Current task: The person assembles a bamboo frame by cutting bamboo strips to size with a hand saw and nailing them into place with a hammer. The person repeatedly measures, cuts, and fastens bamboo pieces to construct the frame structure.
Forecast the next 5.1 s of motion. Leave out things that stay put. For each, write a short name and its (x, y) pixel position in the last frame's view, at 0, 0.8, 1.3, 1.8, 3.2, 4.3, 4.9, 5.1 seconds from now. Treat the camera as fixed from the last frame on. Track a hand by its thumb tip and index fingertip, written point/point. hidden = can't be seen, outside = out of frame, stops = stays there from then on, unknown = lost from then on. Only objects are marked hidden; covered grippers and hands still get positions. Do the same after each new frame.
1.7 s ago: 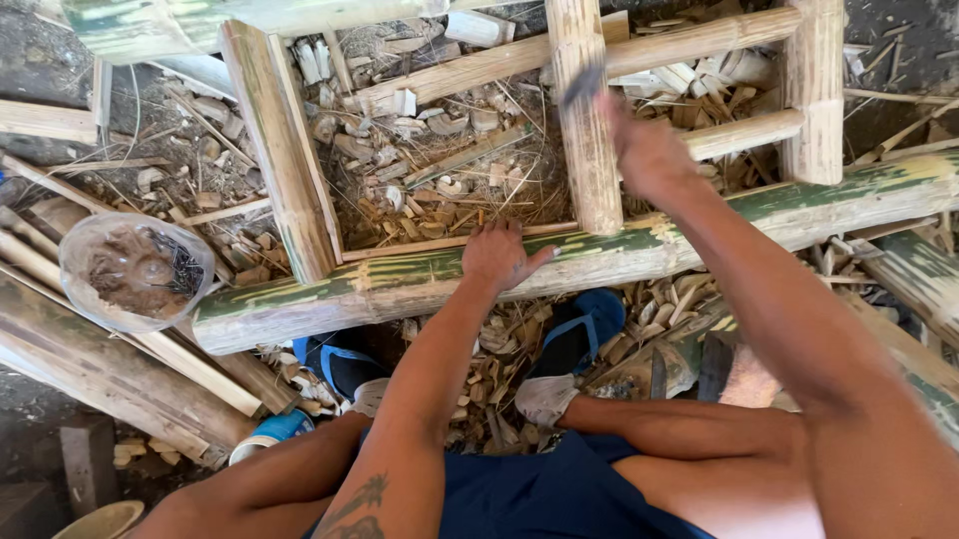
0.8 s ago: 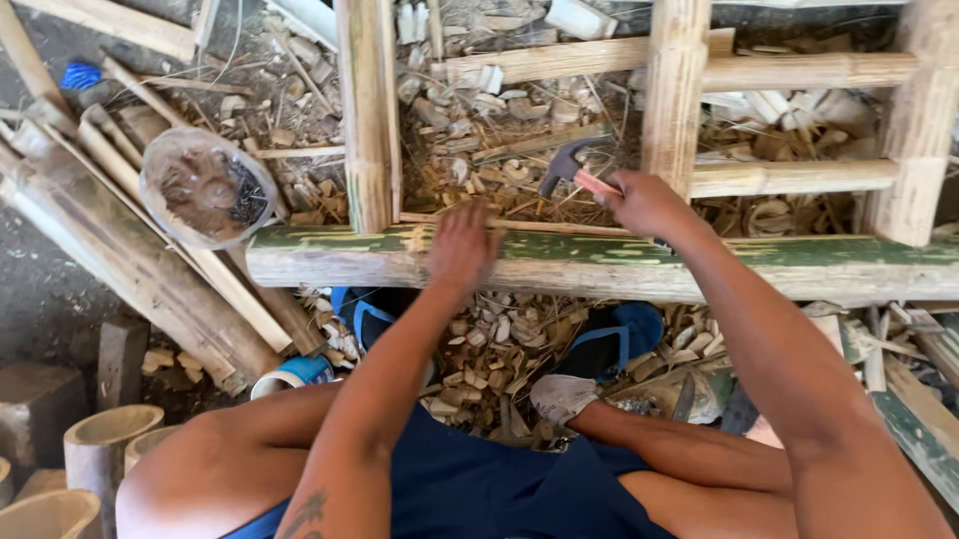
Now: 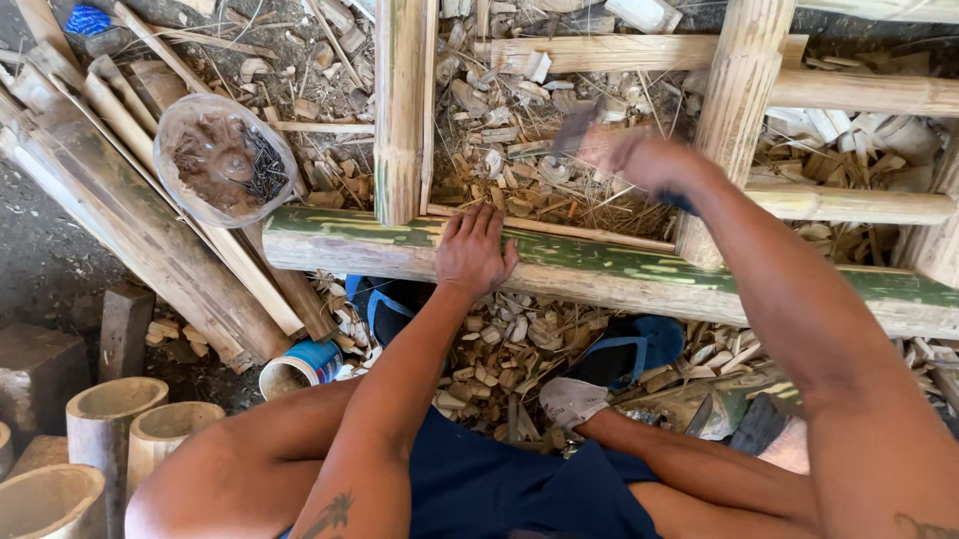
claw hammer: (614, 153) (637, 138) (631, 142) (594, 164) (447, 350) stops
long thin bamboo strip: hidden hidden hidden hidden hidden (97, 191) (107, 192) (137, 217)
wide pale bamboo slat: hidden hidden hidden hidden hidden (129, 233) (104, 253) (102, 242)
left hand: (510, 243)/(494, 210) (512, 248)/(496, 215) (511, 243)/(494, 211) (510, 245)/(496, 212) (205, 182)/(211, 177) (203, 284)/(200, 284) (181, 258)/(181, 246) (196, 261)/(196, 276)
right hand: (629, 132)/(626, 138) (630, 134)/(620, 141) (627, 136)/(622, 136) (593, 165)/(587, 167) (409, 290)/(414, 279) (225, 327)/(188, 302) (199, 318)/(153, 284) (195, 286)/(169, 257)

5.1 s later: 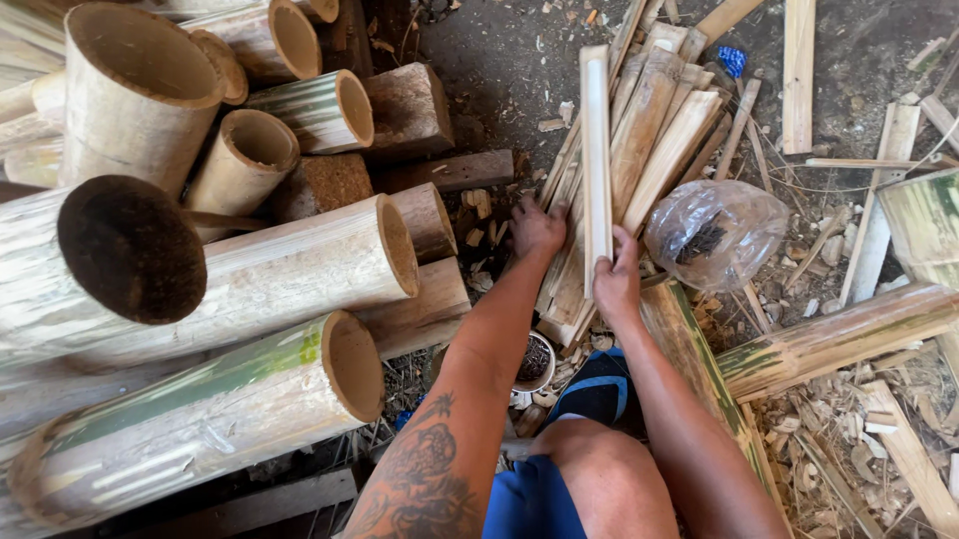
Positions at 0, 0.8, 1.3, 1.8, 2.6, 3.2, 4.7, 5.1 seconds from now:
narrow flat bamboo strip: hidden hidden (788, 274) (793, 283) (768, 291) (775, 286) outside outside
long thin bamboo strip: (577, 142) (635, 110) (773, 187) (696, 196) (698, 200) (680, 192) (776, 250) (776, 250)
wide pale bamboo slat: (596, 157) (621, 169) stops
left hand: (563, 207)/(530, 200) (633, 201)/(624, 207) (729, 269)/(713, 257) (667, 259)/(664, 246) (669, 251)/(668, 244) (663, 253)/(657, 248) (939, 465)/outside (955, 427)/outside
right hand: (600, 253)/(615, 220) (642, 288)/(632, 276) (755, 331)/(739, 306) (771, 354)/(764, 328) (739, 361)/(734, 340) (723, 356)/(722, 339) outside outside

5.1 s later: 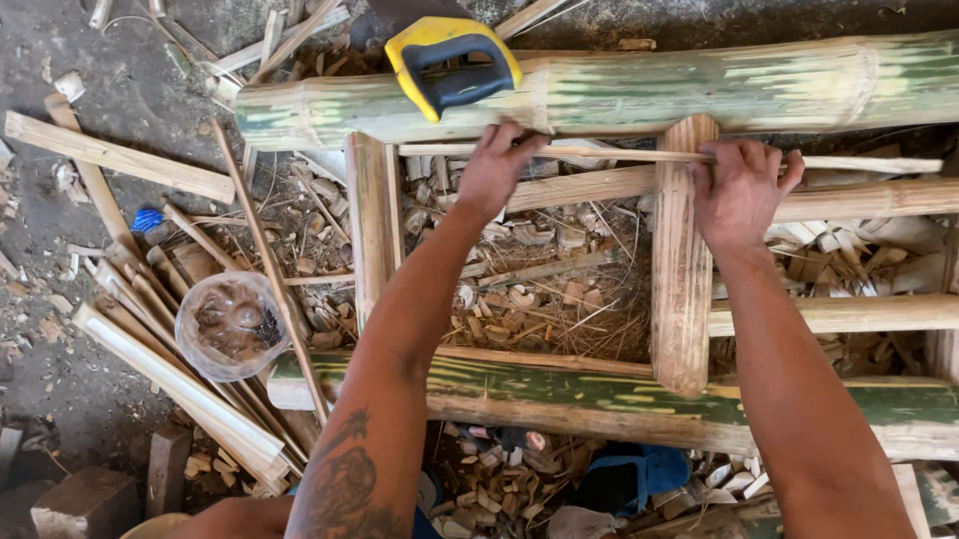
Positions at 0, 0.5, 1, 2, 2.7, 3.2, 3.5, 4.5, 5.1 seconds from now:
hand saw with yellow handle: (437, 37) (437, 37) (437, 37) (437, 37) (371, 48) (287, 174) (283, 180) (283, 167) (265, 133)
narrow flat bamboo strip: (659, 156) (657, 134) (649, 134) (575, 112) (240, 162) (253, 150) stops
left hand: (512, 155)/(547, 139) (643, 160)/(658, 128) (652, 149)/(650, 125) (569, 131)/(553, 118) (262, 121)/(243, 120) (270, 117)/(274, 134) (267, 121)/(279, 121) (247, 113)/(264, 137) (252, 115)/(268, 139)
right hand: (702, 169)/(708, 157) (695, 138)/(700, 129) (694, 139)/(702, 127) (716, 46)/(724, 34) (397, 158)/(393, 142) (334, 243)/(335, 234) (336, 257)/(332, 246) (324, 233)/(323, 222) (312, 206)/(318, 204)

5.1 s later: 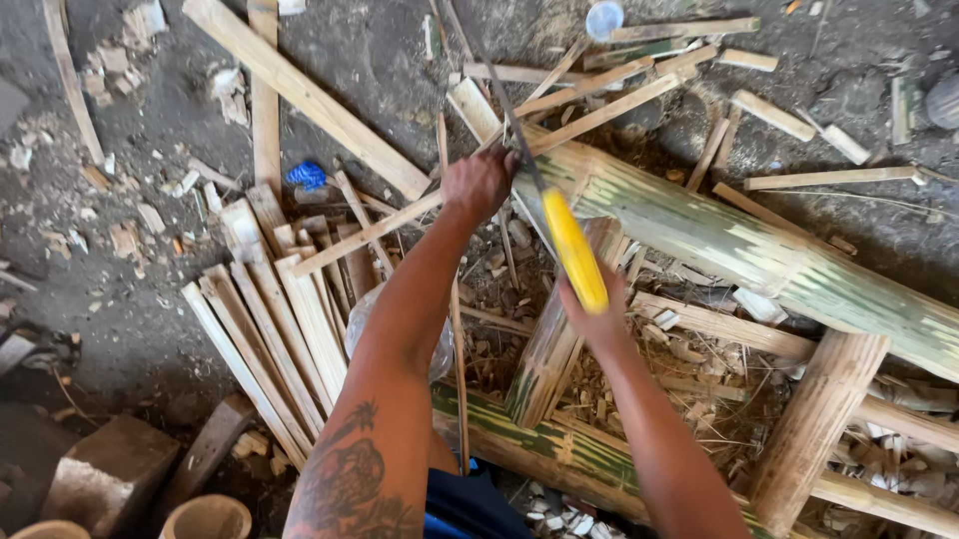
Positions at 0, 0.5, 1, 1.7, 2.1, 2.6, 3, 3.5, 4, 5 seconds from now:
hand saw with yellow handle: (545, 192) (575, 254) (585, 280) (569, 222) (599, 227) (661, 235) (593, 262) (591, 264) (528, 167) (600, 263)
narrow flat bamboo strip: (482, 174) (485, 174) (483, 171) (395, 195) (405, 176) (389, 150) (436, 207) (444, 232) (441, 230) (431, 181)
left hand: (519, 155)/(497, 169) (519, 153)/(504, 164) (516, 152)/(501, 159) (490, 171)/(514, 145) (527, 165)/(510, 141) (494, 101)/(498, 68) (519, 141)/(512, 142) (519, 149)/(509, 155) (508, 154)/(502, 150) (374, 184)/(382, 187)
right hand: (564, 281)/(567, 279) (593, 328)/(588, 323) (603, 353)/(601, 344) (590, 300)/(590, 299) (615, 304)/(614, 296) (645, 311)/(651, 298) (611, 360)/(613, 355) (617, 335)/(621, 312) (569, 254)/(576, 250) (615, 343)/(614, 332)

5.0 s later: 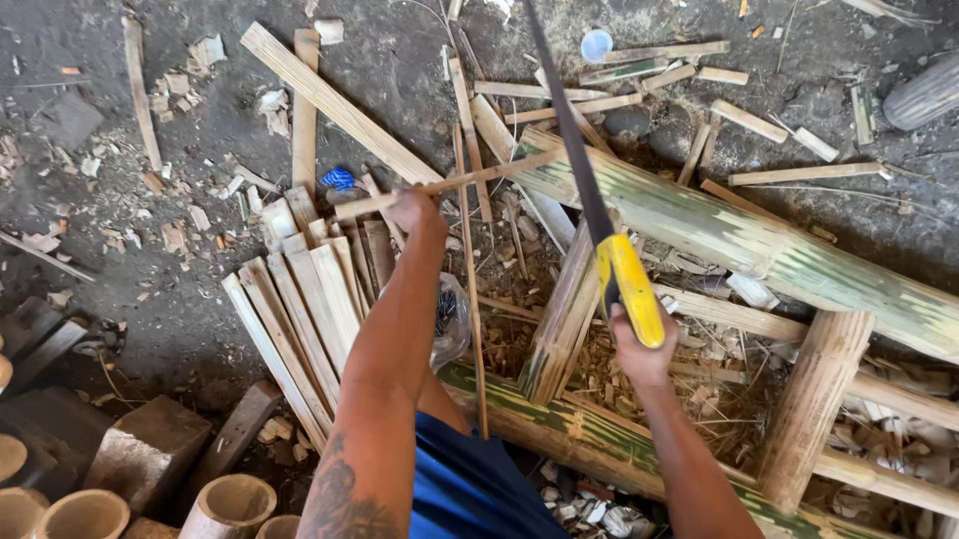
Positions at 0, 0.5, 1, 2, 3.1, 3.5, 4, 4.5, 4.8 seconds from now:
hand saw with yellow handle: (602, 232) (588, 242) (612, 266) (549, 178) (570, 239) (584, 273) (557, 214) (703, 184) (721, 220)
narrow flat bamboo strip: (450, 183) (451, 207) (464, 219) (460, 222) (524, 152) (532, 158) (528, 157) (513, 181) (553, 243)
left hand: (400, 184)/(406, 189) (536, 139)/(510, 135) (538, 150)/(512, 163) (533, 160)/(508, 166) (522, 150)/(506, 193) (511, 164)/(512, 161) (517, 157)/(494, 190) (506, 188)/(509, 187) (549, 271)/(546, 254)
right hand: (619, 309)/(617, 299) (606, 316)/(604, 309) (633, 330)/(637, 320) (588, 257)/(592, 255) (588, 306)/(587, 309) (602, 334)/(599, 330) (579, 283)/(581, 281) (696, 250)/(709, 246) (702, 309)/(707, 277)

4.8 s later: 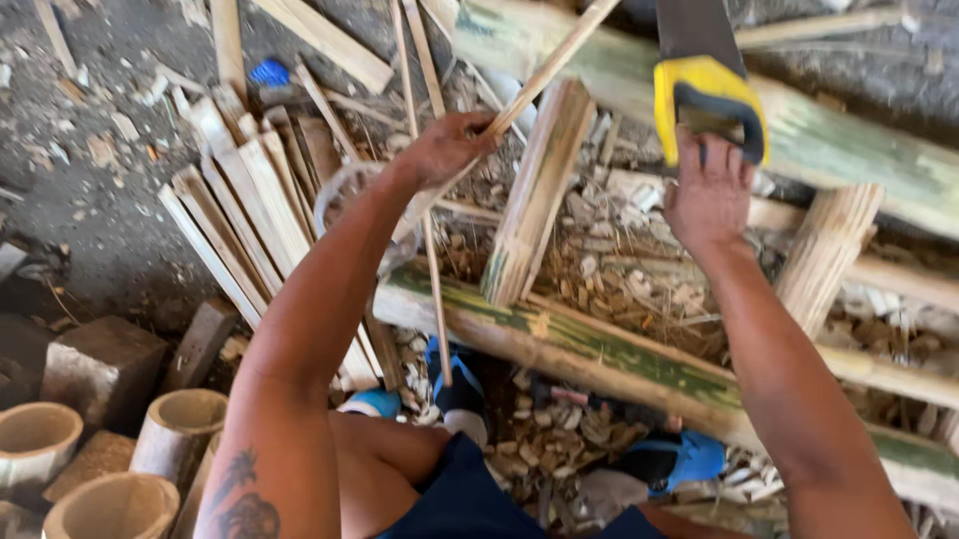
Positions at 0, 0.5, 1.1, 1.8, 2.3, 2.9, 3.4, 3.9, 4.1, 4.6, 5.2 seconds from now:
claw hammer: (581, 401) (605, 402) (554, 387) (525, 326) (535, 323) (541, 318) (550, 325) (511, 372) (502, 361) (506, 390) (558, 348)
hand saw with yellow handle: (701, 67) (702, 99) stops
narrow flat bamboo strip: (506, 117) (564, 329) (573, 339) (573, 339) (573, 339) (586, 336) (593, 337) (594, 335) (594, 336) (594, 341) (592, 345)
left hand: (496, 142)/(497, 128) (550, 347)/(563, 332) (423, 238)/(424, 230) (397, 210)/(401, 209) (426, 256)/(429, 250) (476, 317)/(477, 309) (474, 315)/(475, 307) (476, 316)/(476, 307) (474, 316)/(475, 306) (477, 321)/(477, 313) (474, 328)/(473, 322)
right hand: (679, 182)/(684, 139) (573, 409)/(578, 397) (549, 397)/(554, 372) (503, 332)/(514, 324) (519, 338)/(519, 316) (519, 334)/(527, 312) (516, 334)/(528, 314) (507, 402)/(515, 357) (508, 400)/(507, 345) (502, 409)/(507, 375) (549, 381)/(567, 355)

